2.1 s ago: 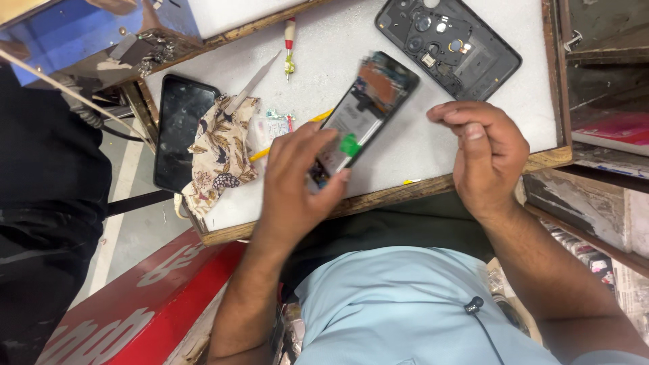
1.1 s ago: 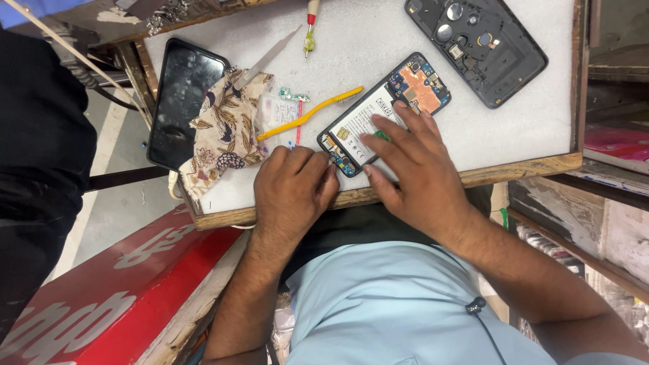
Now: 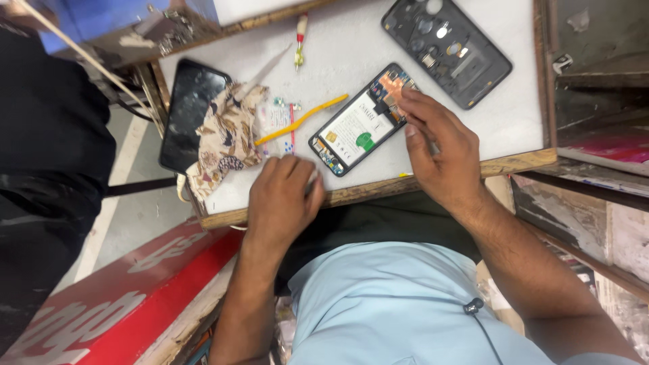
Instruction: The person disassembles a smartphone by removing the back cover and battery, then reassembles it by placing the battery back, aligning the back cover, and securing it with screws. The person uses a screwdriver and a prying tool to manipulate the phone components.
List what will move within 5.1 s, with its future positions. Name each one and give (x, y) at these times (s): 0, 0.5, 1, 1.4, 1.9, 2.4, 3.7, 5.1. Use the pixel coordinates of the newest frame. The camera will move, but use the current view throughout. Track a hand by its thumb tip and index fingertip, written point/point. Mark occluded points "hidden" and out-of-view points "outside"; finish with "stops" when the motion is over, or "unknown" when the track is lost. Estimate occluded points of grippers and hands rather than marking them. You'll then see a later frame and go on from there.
opened smartphone body: (365, 120) (342, 158) (329, 183) (341, 152) (356, 122) (368, 118) (377, 118) (377, 118)
white battery with green sticker: (356, 131) (339, 171) (330, 195) (340, 163) (355, 134) (365, 132) (378, 122) (274, 70)
black-edged battery with white label: hidden (343, 26) (343, 26) (343, 26) hidden hidden hidden outside
metal tweezers: (263, 73) (263, 73) (263, 73) (253, 119) (255, 151) (283, 145) (279, 95) outside
white charging cable: (238, 227) (333, 248) hidden hidden hidden hidden hidden hidden
left hand: (320, 183)/(312, 176) (343, 167)/(345, 157) (334, 168)/(335, 163) (260, 135)/(248, 120) (284, 147)/(275, 143) (304, 138)/(299, 140) (282, 88)/(276, 73) (408, 19)/outside
right hand: (413, 126)/(408, 101) (379, 164)/(368, 147) (361, 179)/(345, 165) (381, 159)/(370, 144) (350, 163)/(345, 120) (349, 163)/(351, 115) (369, 133)/(364, 94) outside

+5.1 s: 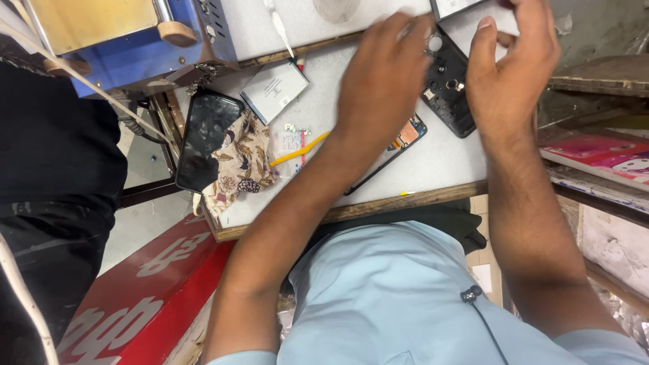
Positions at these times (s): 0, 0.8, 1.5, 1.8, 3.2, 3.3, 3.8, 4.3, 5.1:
opened smartphone body: (390, 150) (390, 150) (390, 150) (390, 150) (381, 138) stops
black-edged battery with white label: (458, 5) (413, 105) (382, 173) (361, 171) (373, 149) (374, 149) (369, 155) stops
left hand: (421, 60)/(418, 22) (434, 8)/outside (357, 184)/(354, 172) (337, 172)/(337, 157) (380, 181)/(377, 140) (380, 180)/(377, 141) (365, 248)/(372, 230) (323, 238)/(323, 222) (314, 195)/(313, 183)
right hand: (489, 26)/outside (515, 11)/(514, 10) (396, 177)/(393, 161) (395, 174)/(399, 155) (415, 160)/(408, 139) (414, 158)/(406, 138) (419, 157)/(411, 134) (412, 160)/(403, 138) (352, 209)/(341, 182)

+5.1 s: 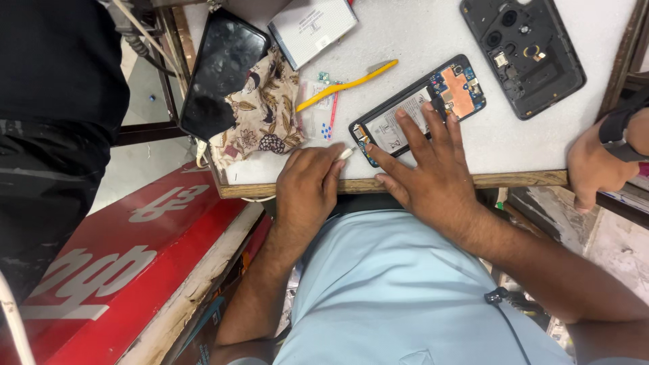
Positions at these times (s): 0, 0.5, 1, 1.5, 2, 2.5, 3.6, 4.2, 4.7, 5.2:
opened smartphone body: (417, 111) (415, 109) (413, 108) (414, 110) (413, 109) (413, 108) (461, 112) stops
black-edged battery with white label: (402, 123) (397, 122) (396, 122) (397, 124) (397, 123) (397, 121) hidden hidden (447, 123) (447, 123)
small fingerprint sensor with flex cable: (533, 53) (533, 53) (533, 53) (533, 53) (533, 53) (533, 53) (533, 53) (540, 60) (546, 67) (468, 101)
left hand: (340, 161)/(341, 147) (344, 164)/(343, 148) (339, 167)/(341, 149) (341, 166)/(342, 149) (340, 166)/(344, 149) (345, 163)/(346, 147) (499, 64)/(508, 14) (513, 71)/(516, 57) (537, 65)/(540, 53) (439, 100)/(444, 88)
right hand: (377, 183)/(370, 151) (378, 186)/(367, 158) (373, 187)/(366, 153) (376, 187)/(366, 158) (373, 187)/(366, 157) (371, 191)/(365, 155) (520, 133)/(520, 119) (528, 82)/(540, 71) (551, 67)/(561, 67) (483, 126)/(484, 109)

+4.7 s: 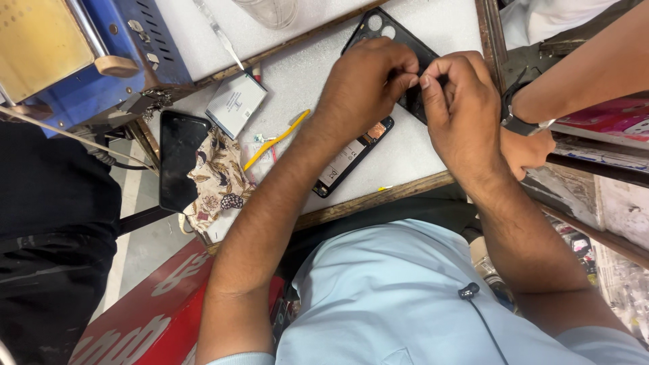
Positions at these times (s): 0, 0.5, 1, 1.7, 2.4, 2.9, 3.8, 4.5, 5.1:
small fingerprint sensor with flex cable: (419, 80) (365, 125) (358, 134) (357, 128) (356, 128) hidden hidden hidden hidden
black inner motherboard cover: (383, 60) (383, 60) (383, 60) (383, 60) (383, 60) (383, 60) (409, 54) (408, 68) (411, 70)
left hand: (413, 80)/(410, 70) (344, 131)/(346, 119) (346, 142)/(345, 130) (331, 149)/(341, 120) (338, 147)/(343, 120) (345, 138)/(350, 114) (426, 78)/(403, 19) (385, 60)/(406, 36) (384, 59)/(409, 45)
right hand: (423, 78)/(431, 76) (383, 143)/(379, 129) (370, 137)/(373, 133) (361, 121)/(371, 120) (366, 131)/(367, 121) (375, 152)/(368, 138) (390, 148)/(388, 143) (404, 107)/(433, 55) (405, 100)/(430, 54)

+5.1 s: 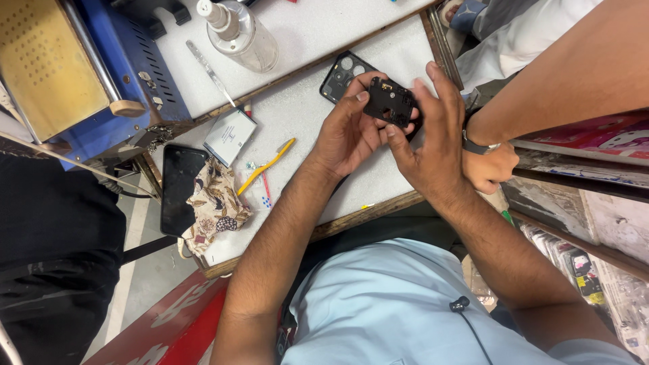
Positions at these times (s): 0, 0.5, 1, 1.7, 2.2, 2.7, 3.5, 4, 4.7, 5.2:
opened smartphone body: (328, 170) (328, 170) (328, 170) (328, 170) (328, 170) (326, 171) (339, 190) (343, 191) (354, 192) (351, 193)
black-edged battery with white label: (320, 173) (320, 173) (320, 173) (320, 173) (320, 173) (333, 172) (327, 198) (332, 200) (339, 202) (344, 202)
white charging cable: (281, 188) (281, 188) (281, 188) (281, 188) (281, 188) (281, 188) (299, 218) (300, 223) (248, 241) (242, 245)
black inner motherboard cover: (389, 101) (309, 160) (354, 154) (357, 161) (355, 160) (349, 158) (359, 169) (361, 171) (365, 186) (365, 187)
yellow toothbrush: (266, 167) (266, 167) (266, 167) (266, 167) (266, 167) (266, 167) (275, 172) stops
left hand: (364, 94)/(386, 81) (322, 178)/(303, 151) (365, 177)/(356, 150) (365, 186)/(357, 157) (363, 185)/(356, 156) (336, 168)/(336, 148) (340, 169)/(342, 163) (343, 162)/(344, 157) (361, 196)/(354, 182) (357, 194)/(352, 181)
right hand: (386, 127)/(403, 88) (385, 168)/(382, 142) (394, 163)/(390, 147) (391, 165)/(381, 156) (378, 172)/(372, 162) (365, 179)/(369, 163) (369, 188)/(363, 186) (370, 192)/(362, 182) (373, 183)/(366, 178) (368, 186)/(363, 178)

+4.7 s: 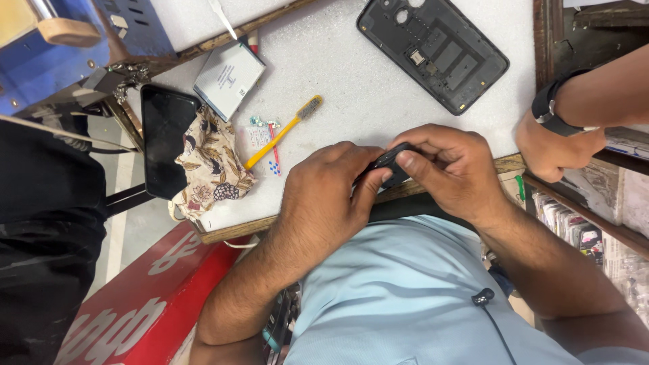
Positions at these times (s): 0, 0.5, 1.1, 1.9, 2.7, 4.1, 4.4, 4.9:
opened smartphone body: (380, 172) (375, 172) (359, 165) (355, 146) (342, 153) (355, 140) stops
white battery with green sticker: (229, 79) (229, 79) (229, 79) (229, 79) (229, 79) (229, 79) (232, 64) (197, 70)
black-edged battery with white label: (361, 187) (371, 189) (345, 184) (347, 168) (338, 173) (341, 149) stops
white charging cable: (241, 244) (234, 241) hidden hidden hidden hidden (292, 179) (292, 179)
black inner motherboard cover: (391, 162) (391, 162) (379, 140) (377, 117) (367, 118) (389, 119) stops
red and cream screwdriver: (253, 45) (253, 45) (253, 45) (253, 45) (253, 45) (253, 45) (246, 46) (234, 49)
left hand: (386, 175)/(378, 157) (380, 171)/(375, 154) (357, 139)/(360, 130) (368, 127)/(363, 100) (364, 138)/(357, 108) (308, 84)/(288, 55) (261, 70)/(244, 46) (260, 74)/(224, 50)
right hand: (401, 158)/(391, 149) (393, 160)/(387, 149) (405, 152)/(388, 134) (394, 128)/(381, 113) (384, 118)/(374, 114) (445, 146)/(440, 135) (444, 145)/(439, 134) (445, 140)/(440, 128)

